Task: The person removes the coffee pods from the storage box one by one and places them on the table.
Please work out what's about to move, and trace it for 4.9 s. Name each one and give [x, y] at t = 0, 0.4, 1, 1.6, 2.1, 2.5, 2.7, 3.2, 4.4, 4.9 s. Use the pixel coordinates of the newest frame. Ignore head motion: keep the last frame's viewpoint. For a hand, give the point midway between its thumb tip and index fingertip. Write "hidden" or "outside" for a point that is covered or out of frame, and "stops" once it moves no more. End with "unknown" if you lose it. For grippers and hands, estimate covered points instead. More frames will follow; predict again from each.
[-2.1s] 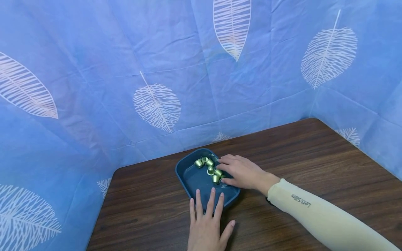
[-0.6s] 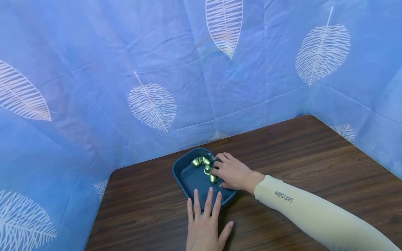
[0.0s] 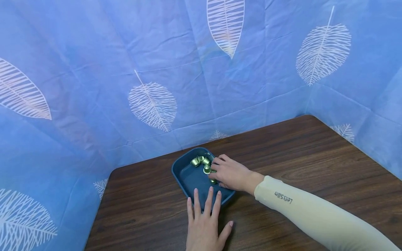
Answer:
green metallic coffee pod: hidden hidden hidden hidden [221, 182] [221, 182] [222, 183] [222, 181] [229, 162] [246, 165]
right hand: [218, 182] [220, 182] [220, 181] [219, 180] [223, 182] [223, 181] [222, 181] [222, 180] [233, 162] [250, 164]

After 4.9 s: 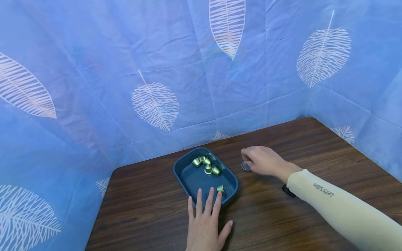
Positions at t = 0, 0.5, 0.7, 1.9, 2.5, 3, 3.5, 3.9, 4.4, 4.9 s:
green metallic coffee pod: [246, 165] [258, 168] [259, 167] stops
green metallic coffee pod: [221, 190] [221, 190] [221, 190] [221, 190] [221, 190] [221, 190] [221, 190] [221, 190] [221, 190] [214, 185]
right hand: [251, 164] [262, 164] [263, 164] [259, 160] [253, 156] [230, 164] [217, 180] [218, 185] [219, 188] [220, 188]

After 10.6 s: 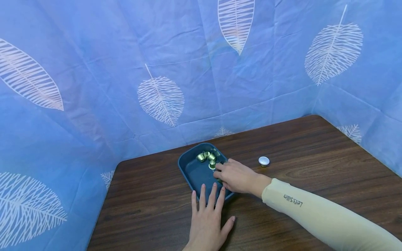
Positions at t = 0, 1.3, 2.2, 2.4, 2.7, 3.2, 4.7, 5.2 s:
green metallic coffee pod: hidden hidden hidden [222, 167] [235, 155] [262, 148] [280, 157] [280, 157]
right hand: [222, 181] [223, 179] [223, 176] [226, 170] [237, 158] [265, 151] [284, 161] [284, 161]

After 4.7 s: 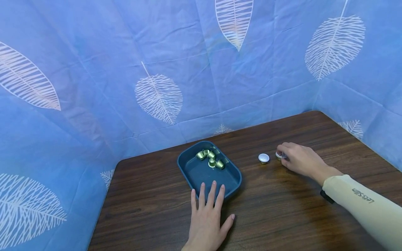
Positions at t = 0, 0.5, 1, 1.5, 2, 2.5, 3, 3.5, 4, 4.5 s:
right hand: [285, 158] [284, 159] [277, 151] [259, 150] [240, 150] [234, 156] [223, 160] [220, 163] [220, 165] [219, 168]

